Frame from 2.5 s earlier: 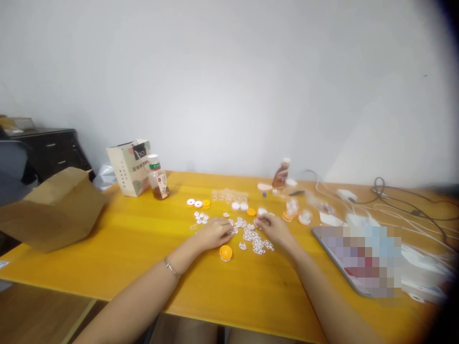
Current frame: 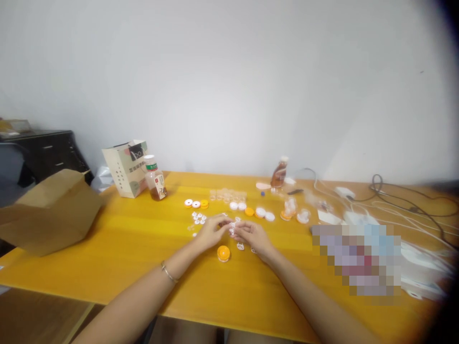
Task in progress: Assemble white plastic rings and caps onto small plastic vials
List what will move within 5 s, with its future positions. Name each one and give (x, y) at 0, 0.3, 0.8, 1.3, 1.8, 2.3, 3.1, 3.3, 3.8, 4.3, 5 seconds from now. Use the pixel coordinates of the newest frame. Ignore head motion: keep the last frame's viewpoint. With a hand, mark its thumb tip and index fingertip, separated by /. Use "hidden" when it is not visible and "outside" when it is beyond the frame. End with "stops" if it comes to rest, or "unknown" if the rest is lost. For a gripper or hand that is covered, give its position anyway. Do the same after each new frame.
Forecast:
small clear plastic vial: (235, 226) (234, 226) (236, 226) (240, 222) (238, 222) (237, 222) (235, 223) (235, 224) (233, 229) (233, 228) (225, 220)
left hand: (232, 225)/(235, 223) (230, 224)/(233, 223) (232, 226)/(238, 224) (233, 235)/(237, 234) (230, 232)/(232, 232) (228, 222)/(234, 216) (230, 225)/(229, 216) (230, 226)/(233, 221) (230, 229)/(238, 226) (232, 228)/(237, 226) (225, 220)/(225, 217)
right hand: (234, 228)/(236, 227) (234, 227)/(235, 227) (236, 228)/(238, 222) (240, 222)/(242, 218) (239, 223)/(241, 220) (238, 224)/(240, 220) (237, 228)/(238, 223) (236, 228)/(236, 224) (234, 233)/(232, 229) stops

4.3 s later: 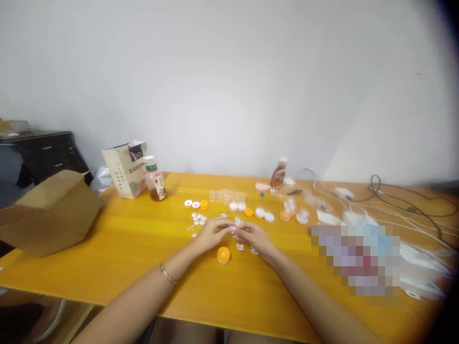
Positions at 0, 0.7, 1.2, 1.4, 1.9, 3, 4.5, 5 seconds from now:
orange round cap: (224, 254) (224, 254) (228, 243) (231, 239) (231, 239) (234, 232) stops
small clear plastic vial: (232, 228) (224, 220) (226, 226) (229, 231) (230, 233) (231, 227) stops
left hand: (232, 229)/(237, 226) (225, 220)/(224, 217) (227, 225)/(229, 223) (229, 233)/(234, 230) (232, 235)/(236, 236) (231, 228)/(234, 220) (232, 227)/(236, 219) (231, 228)/(231, 221)
right hand: (235, 230)/(236, 230) (230, 236)/(233, 231) (230, 248)/(230, 242) (231, 244)/(231, 238) (230, 243)/(231, 237) (230, 237)/(230, 229) (231, 235)/(229, 228) (231, 235)/(228, 226)

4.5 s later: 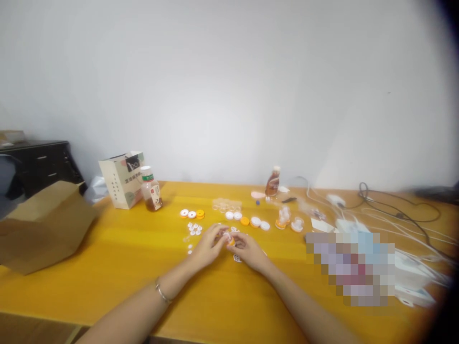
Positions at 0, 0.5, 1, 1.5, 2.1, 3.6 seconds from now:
left hand: (227, 237)/(231, 229) (226, 238)/(227, 230) (226, 237)/(224, 236) (225, 238)/(233, 231) (226, 242)/(226, 217) (230, 245)/(228, 236)
right hand: (226, 246)/(224, 239) (227, 245)/(223, 236) (228, 246)/(222, 235) (231, 235)/(224, 239) (233, 232)/(226, 238) (230, 240)/(232, 231)

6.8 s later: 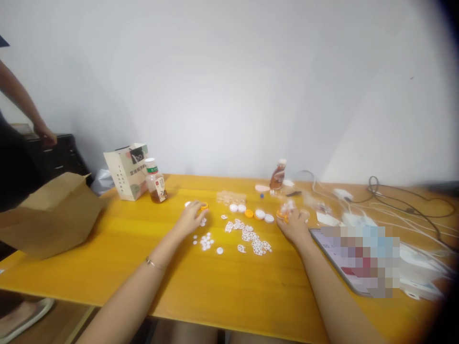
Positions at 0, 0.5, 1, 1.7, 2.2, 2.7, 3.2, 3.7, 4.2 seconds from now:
white disc with center hole: (187, 204) (188, 206) (203, 213) (222, 246) stops
small white plastic insert: hidden hidden hidden hidden hidden hidden (193, 223) (215, 233) (221, 235)
left hand: (207, 211)/(208, 207) (192, 209)/(196, 206) (205, 216)/(207, 203) (223, 257)/(230, 245) (208, 222)/(210, 221) (191, 225)/(192, 225) (192, 228)/(191, 228) (215, 235)/(218, 235) (222, 241)/(224, 239)

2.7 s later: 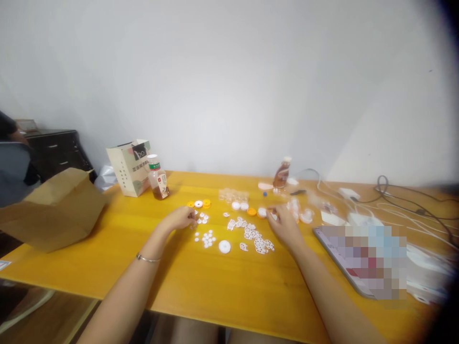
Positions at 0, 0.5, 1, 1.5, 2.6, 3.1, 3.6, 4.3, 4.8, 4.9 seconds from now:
white disc with center hole: (224, 247) (224, 247) (224, 246) (225, 243) (225, 242) (226, 242) (225, 242) (228, 237) stops
small white plastic insert: hidden (195, 221) (217, 230) (223, 233) (224, 237) hidden hidden hidden hidden hidden
left hand: (193, 223)/(194, 222) (194, 225)/(193, 225) (217, 233)/(220, 232) (224, 239)/(226, 236) (227, 238)/(229, 241) (226, 237)/(226, 238) (228, 235)/(225, 240) (225, 233)/(230, 235) (226, 236)/(231, 238) (226, 236)/(231, 238)
right hand: (268, 212)/(268, 211) (257, 217)/(255, 216) (229, 253)/(226, 235) (229, 246)/(227, 237) (228, 244)/(229, 237) (229, 245)/(228, 237) (229, 245)/(228, 236) (232, 239)/(227, 236) stops

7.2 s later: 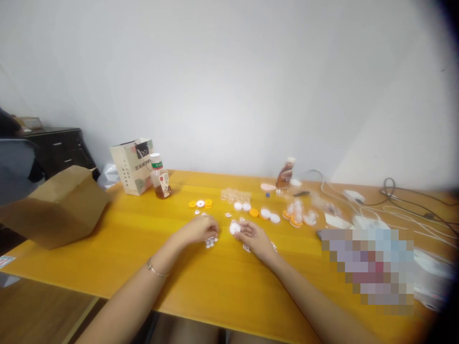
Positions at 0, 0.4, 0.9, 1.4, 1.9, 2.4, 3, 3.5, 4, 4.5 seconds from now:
left hand: (217, 234)/(217, 235) (218, 238)/(218, 238) (218, 236)/(219, 238) (218, 233)/(218, 235) (228, 231)/(229, 230) (225, 238)/(227, 237) (223, 237)/(228, 238) (226, 243)/(235, 241) (211, 247)/(211, 239) (213, 246)/(213, 241)

